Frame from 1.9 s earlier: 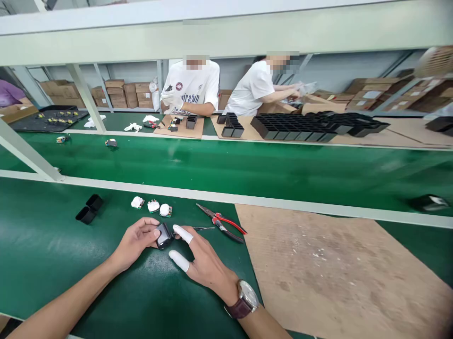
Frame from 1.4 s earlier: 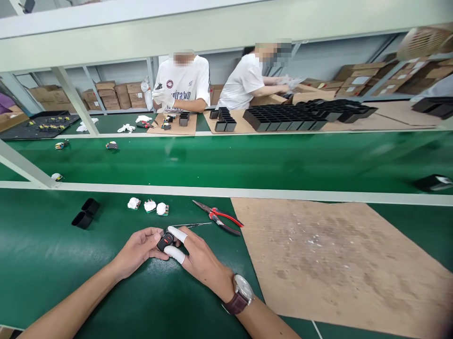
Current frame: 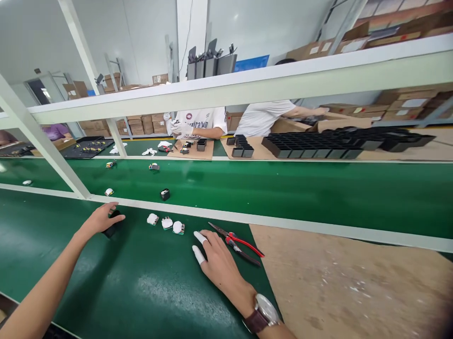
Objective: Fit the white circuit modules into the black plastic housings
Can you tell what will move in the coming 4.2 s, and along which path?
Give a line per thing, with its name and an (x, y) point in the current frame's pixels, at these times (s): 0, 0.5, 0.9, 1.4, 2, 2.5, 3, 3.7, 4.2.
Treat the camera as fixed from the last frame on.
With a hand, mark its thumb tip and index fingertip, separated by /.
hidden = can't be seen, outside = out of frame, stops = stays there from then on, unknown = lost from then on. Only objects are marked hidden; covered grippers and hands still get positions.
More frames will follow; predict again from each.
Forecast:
black plastic housing: (115, 216) (158, 246) (166, 257) (168, 255) (172, 257) (170, 259) (171, 261) (169, 266) (177, 266)
white circuit module: (178, 227) (183, 239) (188, 256) (188, 258) (184, 257) (180, 262) (180, 263) (176, 264) (177, 266)
left hand: (124, 214)/(119, 205) (171, 253)/(178, 245) (172, 285)/(179, 245) (169, 272)/(179, 242) (178, 276)/(181, 247) (178, 274)/(183, 246) (178, 275)/(184, 249) (182, 280)/(185, 263) (173, 220)/(176, 210)
right hand: (199, 245)/(194, 235) (184, 245)/(182, 234) (190, 264)/(185, 245) (196, 265)/(184, 246) (191, 268)/(187, 246) (191, 273)/(181, 256) (188, 273)/(183, 264) (180, 280)/(178, 269) (179, 279)/(178, 264)

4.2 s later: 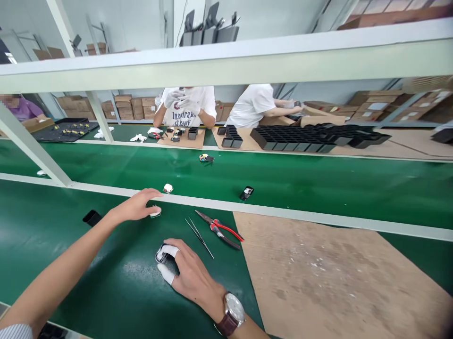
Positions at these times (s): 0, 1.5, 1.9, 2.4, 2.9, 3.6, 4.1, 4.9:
black plastic housing: (162, 253) (178, 262) (165, 248) (151, 234) (150, 236) (153, 238) (154, 232) (170, 227)
white circuit module: (162, 252) (176, 259) (166, 245) (152, 233) (151, 235) (155, 236) (155, 231) hidden
white circuit module: (168, 188) (171, 223) stops
metal tweezers: (200, 238) (200, 238) (197, 234) (183, 244) (183, 247) (185, 247) (193, 237) (197, 232)
left hand: (160, 208)/(163, 198) (167, 219)/(172, 220) (164, 259)/(171, 241) (166, 257)/(169, 233) (167, 258)/(170, 234) (166, 259)/(168, 238) (164, 258)/(170, 249) (157, 223)/(155, 230)
right hand: (164, 263)/(163, 250) (167, 263)/(161, 253) (201, 234)/(193, 225) (192, 249)/(186, 258) (187, 252)/(184, 265) (189, 251)/(184, 261) (202, 243)/(191, 239) (204, 238)/(194, 232)

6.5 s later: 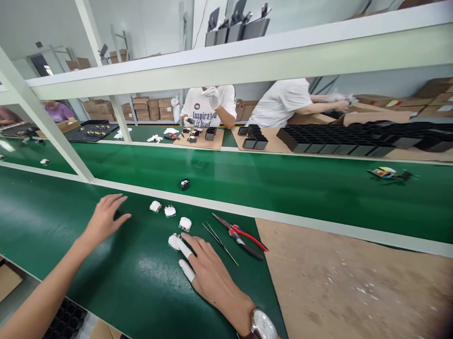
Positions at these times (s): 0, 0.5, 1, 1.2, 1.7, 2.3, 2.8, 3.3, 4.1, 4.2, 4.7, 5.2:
black plastic housing: (128, 218) (157, 232) (166, 237) (168, 239) (165, 240) (170, 243) (170, 247) (171, 251) (169, 251) (174, 252) stops
white circuit module: (174, 242) (172, 241) (189, 242) (188, 238) (187, 235) (180, 237) (177, 239) (178, 243) (176, 244) (179, 246) stops
metal tweezers: (220, 243) (220, 243) (220, 243) (220, 243) (220, 243) (220, 243) (220, 243) (220, 243) (220, 243) (220, 243) (209, 240) (205, 250)
left hand: (130, 213)/(128, 199) (169, 245)/(169, 227) (173, 260)/(175, 225) (170, 257)/(173, 225) (172, 255)/(174, 225) (175, 258)/(178, 234) (177, 259)/(183, 235) (179, 264)/(186, 243) (175, 258)/(176, 246) (175, 258)/(178, 246) (177, 258)/(182, 247) (177, 263)/(181, 238)
right hand: (188, 259)/(178, 247) (178, 263)/(176, 248) (195, 259)/(186, 238) (194, 261)/(189, 236) (198, 251)/(191, 238) (192, 256)/(188, 240) (190, 258)/(183, 253) (187, 261)/(183, 252) (187, 260)/(178, 248) (189, 256)/(185, 239) (215, 246)/(204, 238) (206, 257)/(199, 268)

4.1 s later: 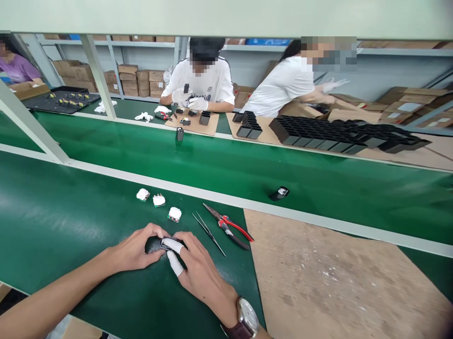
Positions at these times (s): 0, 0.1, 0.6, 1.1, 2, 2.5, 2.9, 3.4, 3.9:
black plastic housing: (157, 245) (162, 245) (165, 244) (165, 245) (170, 246) (166, 243) (158, 222) (145, 165) (158, 166)
white circuit module: (167, 244) (169, 243) (169, 242) (171, 244) (172, 245) (167, 242) (164, 213) (161, 185) (159, 163)
metal tweezers: (210, 234) (210, 234) (200, 231) (195, 241) (201, 231) (203, 231) (209, 237) stops
left hand: (162, 250)/(164, 237) (162, 249)/(167, 238) (165, 249)/(171, 239) (165, 254)/(169, 229) (164, 253)/(173, 251) (163, 252)/(169, 255) (154, 215)/(154, 220) (149, 161)/(145, 164) (162, 201)/(165, 199)
right hand: (175, 252)/(167, 240) (178, 249)/(175, 232) (205, 237)/(194, 228) (196, 249)/(188, 260) (207, 236)/(197, 229) (198, 232)/(194, 226) (188, 243)/(179, 239) (189, 252)/(179, 250) (178, 240)/(174, 230)

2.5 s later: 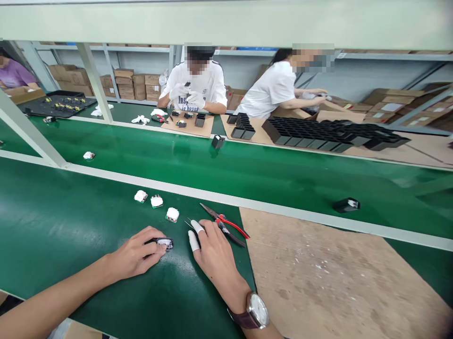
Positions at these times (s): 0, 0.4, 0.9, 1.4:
black plastic housing: (164, 244) (156, 223) (142, 168) (155, 169)
white circuit module: (165, 243) (161, 214) (158, 187) (156, 166)
left hand: (161, 253)/(167, 256) (152, 216)/(152, 222) (146, 164)/(142, 167) (160, 203)/(162, 201)
right hand: (195, 232)/(191, 227) (185, 243)/(177, 240) (187, 253)/(177, 251) (176, 241)/(171, 231)

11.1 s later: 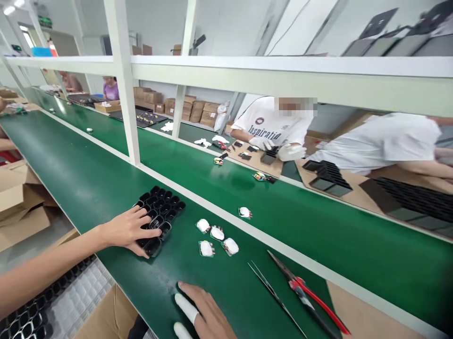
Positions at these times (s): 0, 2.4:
metal tweezers: (276, 298) (305, 304)
bunch of black plastic housings: (157, 217) (177, 215)
right hand: (187, 311)/(179, 286) (268, 317)/(253, 293)

